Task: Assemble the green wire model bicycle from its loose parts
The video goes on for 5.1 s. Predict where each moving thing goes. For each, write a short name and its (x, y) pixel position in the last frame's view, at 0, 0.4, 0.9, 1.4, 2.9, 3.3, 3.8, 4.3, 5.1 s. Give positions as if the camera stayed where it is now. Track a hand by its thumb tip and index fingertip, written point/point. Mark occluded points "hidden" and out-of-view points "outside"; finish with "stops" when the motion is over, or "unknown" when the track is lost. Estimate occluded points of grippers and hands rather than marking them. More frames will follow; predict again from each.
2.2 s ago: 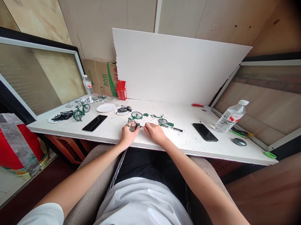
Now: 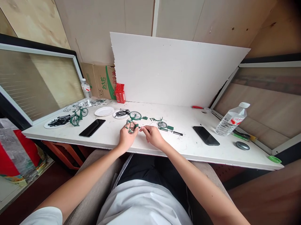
partly assembled green model bicycle: (133, 122) (133, 123) (135, 124) (132, 122) (140, 121) (139, 122) (139, 122) (139, 122) (135, 121)
small black screwdriver: (142, 128) (141, 129) (141, 130) (150, 127) hidden hidden hidden hidden hidden
left hand: (138, 128)/(137, 125) (138, 129)/(137, 126) (138, 130)/(138, 127) (138, 127)/(135, 124) (142, 130)/(142, 126) (139, 128)/(141, 126) (140, 127)/(142, 129) (140, 128)/(142, 128) (139, 127)/(139, 124)
right hand: (142, 127)/(141, 133) (141, 130)/(142, 132) (140, 127)/(140, 135) (149, 127)/(149, 131) (143, 127)/(142, 127) (141, 130)/(140, 129) (141, 130)/(139, 130) (140, 131)/(139, 131) (141, 132)/(139, 129)

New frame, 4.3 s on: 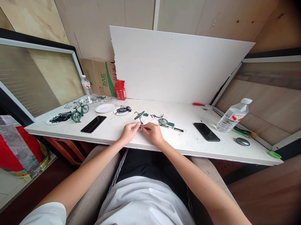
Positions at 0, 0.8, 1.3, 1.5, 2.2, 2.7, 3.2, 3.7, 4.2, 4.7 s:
left hand: (141, 124)/(143, 124) (140, 123)/(140, 120) (137, 121)/(137, 120) (138, 122)/(138, 120) (140, 123)/(139, 121) (140, 124)/(139, 121) (140, 123)/(140, 122) (142, 123)/(141, 121) (144, 125)/(145, 123) (146, 126)/(146, 123)
right hand: (141, 127)/(140, 128) (142, 129)/(140, 125) (148, 124)/(145, 123) (162, 120)/(157, 117) (160, 122)/(160, 121) (163, 120)/(162, 118) (165, 119)/(164, 117) (159, 124)/(161, 125) (147, 122)/(146, 122) (147, 123)/(145, 123)

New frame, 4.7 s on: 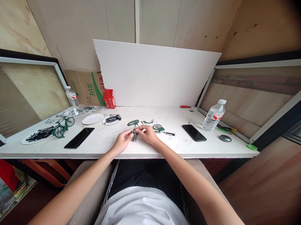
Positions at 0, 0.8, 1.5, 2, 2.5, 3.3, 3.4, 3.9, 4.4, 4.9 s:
right hand: (136, 130)/(135, 131) (136, 129)/(135, 130) (143, 121)/(141, 121) (147, 128)/(146, 129) (147, 129)/(144, 120) (146, 129)/(146, 120) (145, 129)/(146, 119) (145, 124)/(145, 126) (145, 124)/(144, 122) (145, 124)/(144, 122)

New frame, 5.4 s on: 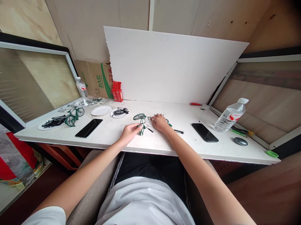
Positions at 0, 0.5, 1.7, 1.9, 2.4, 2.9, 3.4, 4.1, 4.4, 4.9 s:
right hand: (153, 120)/(151, 118) (154, 120)/(151, 119) (151, 120)/(150, 123) (151, 120)/(151, 122) (151, 121)/(151, 122) (151, 122)/(150, 123) (152, 120)/(151, 122) (143, 125)/(144, 128) stops

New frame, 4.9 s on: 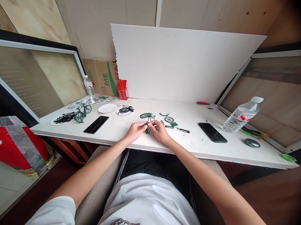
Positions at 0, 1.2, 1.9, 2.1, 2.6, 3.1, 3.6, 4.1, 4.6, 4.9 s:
right hand: (149, 124)/(149, 126) (148, 124)/(148, 126) (148, 125)/(148, 127) (154, 120)/(153, 123) (155, 128)/(157, 129) (155, 125)/(157, 127) (161, 119)/(155, 119) (158, 121)/(153, 122) stops

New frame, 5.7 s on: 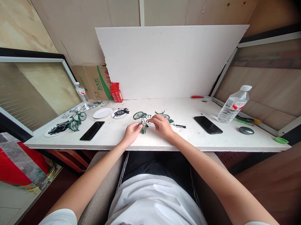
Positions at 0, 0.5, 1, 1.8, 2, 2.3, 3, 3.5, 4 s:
left hand: (144, 125)/(143, 123) (143, 125)/(143, 123) (143, 125)/(143, 124) (144, 125)/(144, 128) stops

